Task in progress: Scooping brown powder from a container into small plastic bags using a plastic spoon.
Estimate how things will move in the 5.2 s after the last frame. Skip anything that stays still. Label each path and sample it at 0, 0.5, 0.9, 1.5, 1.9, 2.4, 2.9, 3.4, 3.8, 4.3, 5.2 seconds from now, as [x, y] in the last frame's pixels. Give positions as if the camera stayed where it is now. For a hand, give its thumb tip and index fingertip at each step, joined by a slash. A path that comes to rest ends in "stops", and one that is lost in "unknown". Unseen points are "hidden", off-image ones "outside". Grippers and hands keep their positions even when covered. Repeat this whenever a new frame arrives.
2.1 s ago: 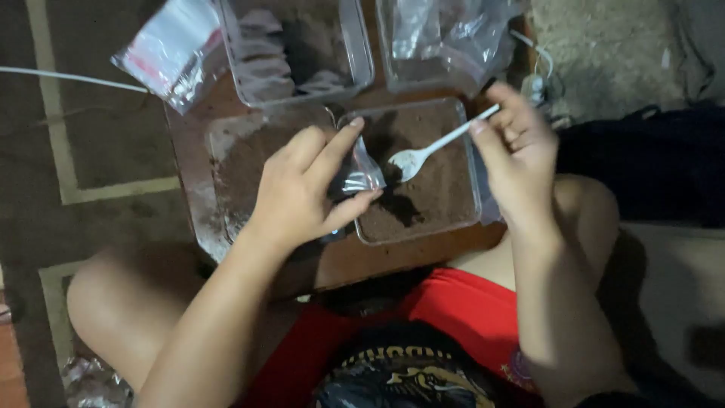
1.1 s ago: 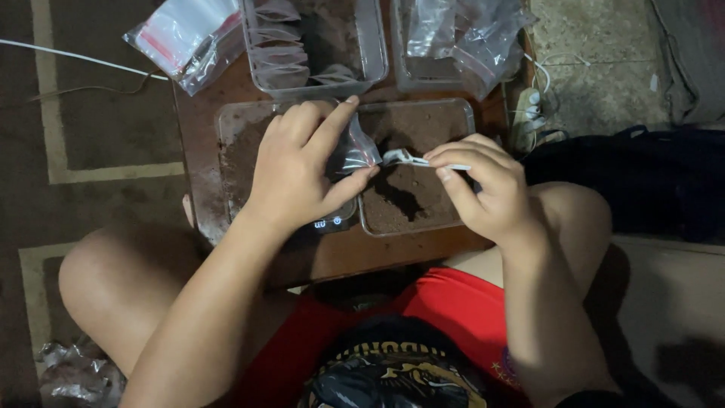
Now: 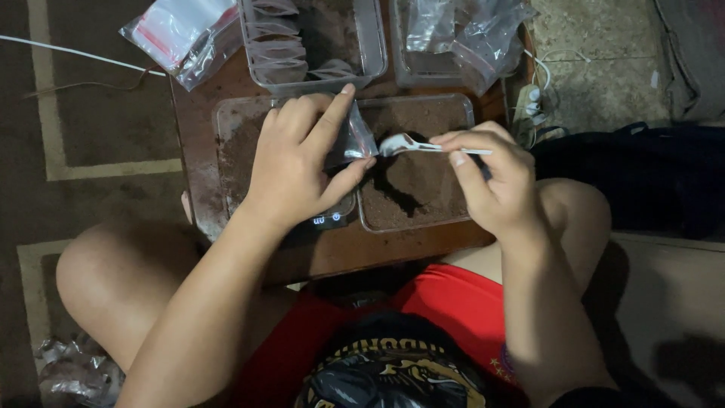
white plastic spoon: [428, 147] [451, 169] [439, 164] [441, 168] [453, 172] [451, 170] [451, 170] [440, 171] [440, 174] [452, 156] [447, 164]
right hand: [455, 148]/[443, 148] [478, 155]/[468, 162] [464, 155]/[455, 155] [462, 160]/[454, 164] [474, 159]/[465, 167] [470, 156]/[460, 167] [469, 161]/[458, 169] [459, 162]/[450, 175] [457, 165]/[449, 175] [477, 150]/[463, 167] [462, 159]/[454, 165]

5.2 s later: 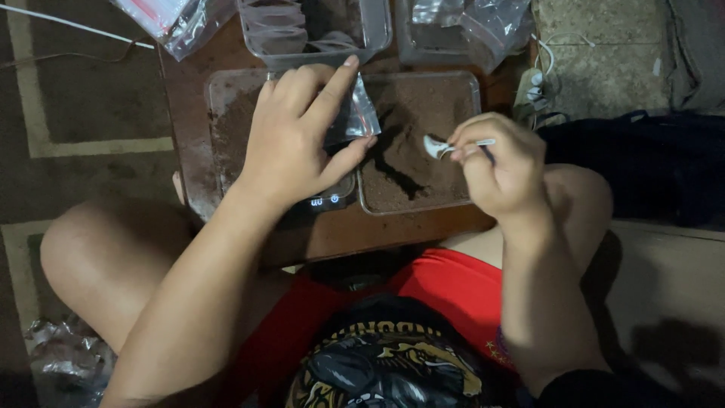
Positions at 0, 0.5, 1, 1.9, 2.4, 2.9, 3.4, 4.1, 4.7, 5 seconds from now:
white plastic spoon: [453, 146] [450, 152] [464, 132] [438, 138] [440, 125] [418, 143] [447, 135] [437, 145] [455, 143] [449, 142]
right hand: [469, 141]/[460, 148] [470, 141]/[460, 152] [491, 129]/[473, 145] [454, 136]/[448, 138] [459, 128]/[452, 125] [435, 145]/[425, 146] [463, 135]/[457, 135] [451, 143]/[444, 141] [481, 132]/[471, 137] [473, 133]/[467, 133]

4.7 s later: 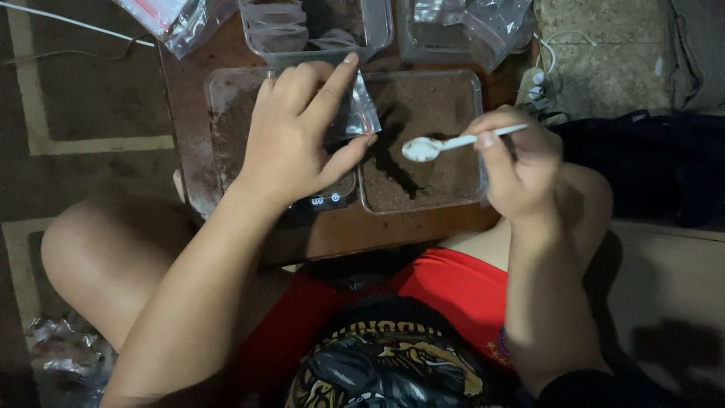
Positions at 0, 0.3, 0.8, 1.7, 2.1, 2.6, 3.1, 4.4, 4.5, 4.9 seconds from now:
white plastic spoon: [458, 142] [451, 140] [480, 116] [455, 129] [435, 153] [441, 136] [489, 109] [480, 132] [487, 128] [455, 127]
small clear zip bag: [357, 111] [355, 112] [363, 120] [376, 128] [376, 128] [351, 111] [368, 117] [367, 118] [362, 116] [356, 114]
left hand: [369, 130]/[352, 60] [369, 131]/[351, 60] [377, 139]/[362, 72] [386, 152]/[381, 89] [386, 146]/[383, 89] [374, 131]/[353, 55] [375, 139]/[366, 77] [382, 143]/[369, 86] [377, 140]/[362, 81] [378, 138]/[356, 83]
right hand: [484, 130]/[474, 135] [476, 132]/[469, 131] [520, 100]/[511, 98] [505, 128]/[494, 122] [462, 168]/[456, 169] [463, 127]/[454, 125] [553, 104]/[543, 103] [539, 147]/[527, 135] [535, 130]/[519, 129] [490, 117]/[479, 119]

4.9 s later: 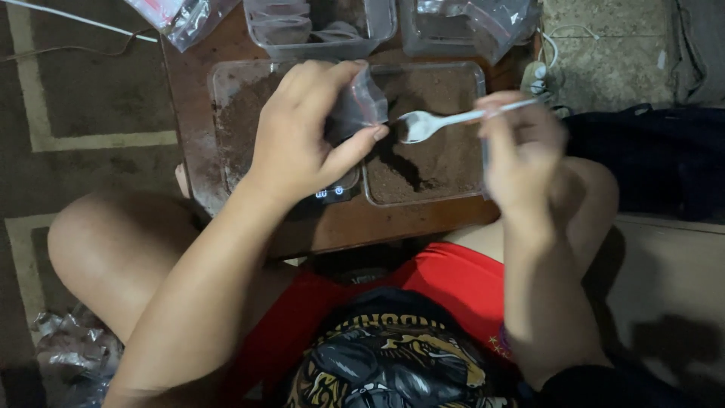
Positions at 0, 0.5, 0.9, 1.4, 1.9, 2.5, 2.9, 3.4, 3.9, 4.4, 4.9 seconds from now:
white plastic spoon: [458, 118] [470, 109] [486, 119] [469, 112] [471, 108] [490, 118] [452, 121] [479, 107] [429, 148] [443, 129] [482, 107]
small clear zip bag: [359, 103] [375, 114] [376, 113] [369, 110] [377, 115] [374, 110] [357, 102] [375, 116] [382, 120] [334, 87] [361, 102]
left hand: [382, 127]/[360, 72] [392, 140]/[369, 78] [393, 139]/[375, 79] [388, 134]/[363, 76] [393, 141]/[375, 79] [393, 139]/[371, 76] [386, 136]/[355, 61] [393, 145]/[372, 81] [399, 146]/[381, 90] [354, 118]/[338, 46] [388, 134]/[360, 66]
right hand: [493, 108]/[482, 109] [525, 105]/[509, 106] [548, 133]/[543, 122] [506, 100]/[499, 100] [530, 101]/[512, 100] [546, 127]/[532, 116] [481, 111]/[470, 109] [540, 103]/[525, 101] [451, 165]/[441, 160] [464, 124]/[453, 122] [536, 98]/[520, 98]

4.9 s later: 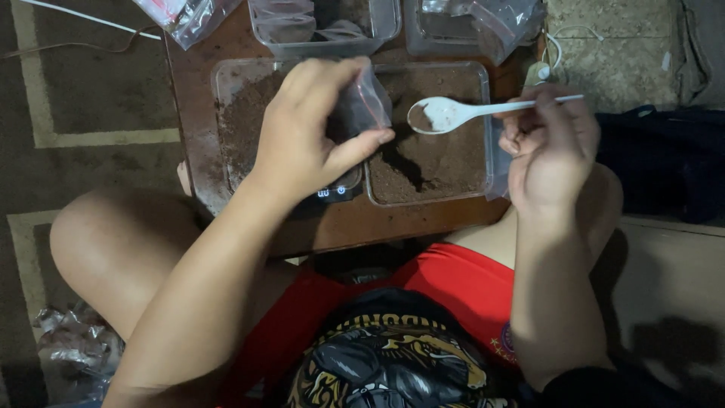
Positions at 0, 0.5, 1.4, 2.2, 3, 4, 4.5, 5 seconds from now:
white plastic spoon: [485, 109] [465, 123] [456, 132] [466, 124] [455, 136] [455, 132] [452, 139] [496, 114]
small clear zip bag: [364, 103] [382, 118] [382, 116] [369, 111] [387, 124] [382, 119] stops
left hand: [390, 135]/[363, 67] [399, 148]/[380, 81] [388, 132]/[384, 81] [391, 140]/[369, 76] [401, 148]/[389, 92] [395, 142]/[382, 84] [393, 138]/[385, 92] [394, 148]/[386, 87]
right hand: [539, 100]/[524, 100] [516, 129]/[509, 121] [503, 146]/[494, 141] [497, 110]/[484, 115] [499, 146]/[480, 150] [501, 146]/[487, 144] [492, 155]/[479, 154] [560, 128]/[553, 122]

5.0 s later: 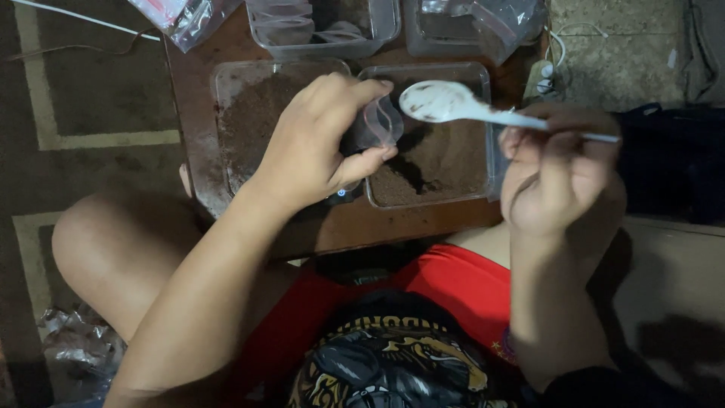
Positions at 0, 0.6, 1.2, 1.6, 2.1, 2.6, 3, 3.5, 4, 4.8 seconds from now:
white plastic spoon: [496, 117] [490, 130] [460, 144] [460, 143] [464, 136] [460, 127] [495, 127] [456, 134] [448, 140] [445, 139]
small clear zip bag: [376, 124] [366, 120] [381, 123] [378, 128] [377, 131] [379, 134] [365, 113] [347, 96] stops
left hand: [393, 152]/[385, 90] [387, 152]/[371, 81] [396, 150]/[382, 89] [393, 141]/[384, 98] [396, 158]/[392, 102] [400, 161]/[395, 104] [382, 142]/[374, 82] [365, 123]/[348, 60] stops
right hand: [561, 130]/[554, 125] [542, 145]/[529, 138] [505, 162]/[495, 156] [513, 160]/[501, 152] [524, 139]/[515, 136] [521, 118]/[507, 118] [532, 132]/[521, 130] [474, 139]/[465, 135] [472, 141]/[462, 141] [463, 140]/[453, 143]

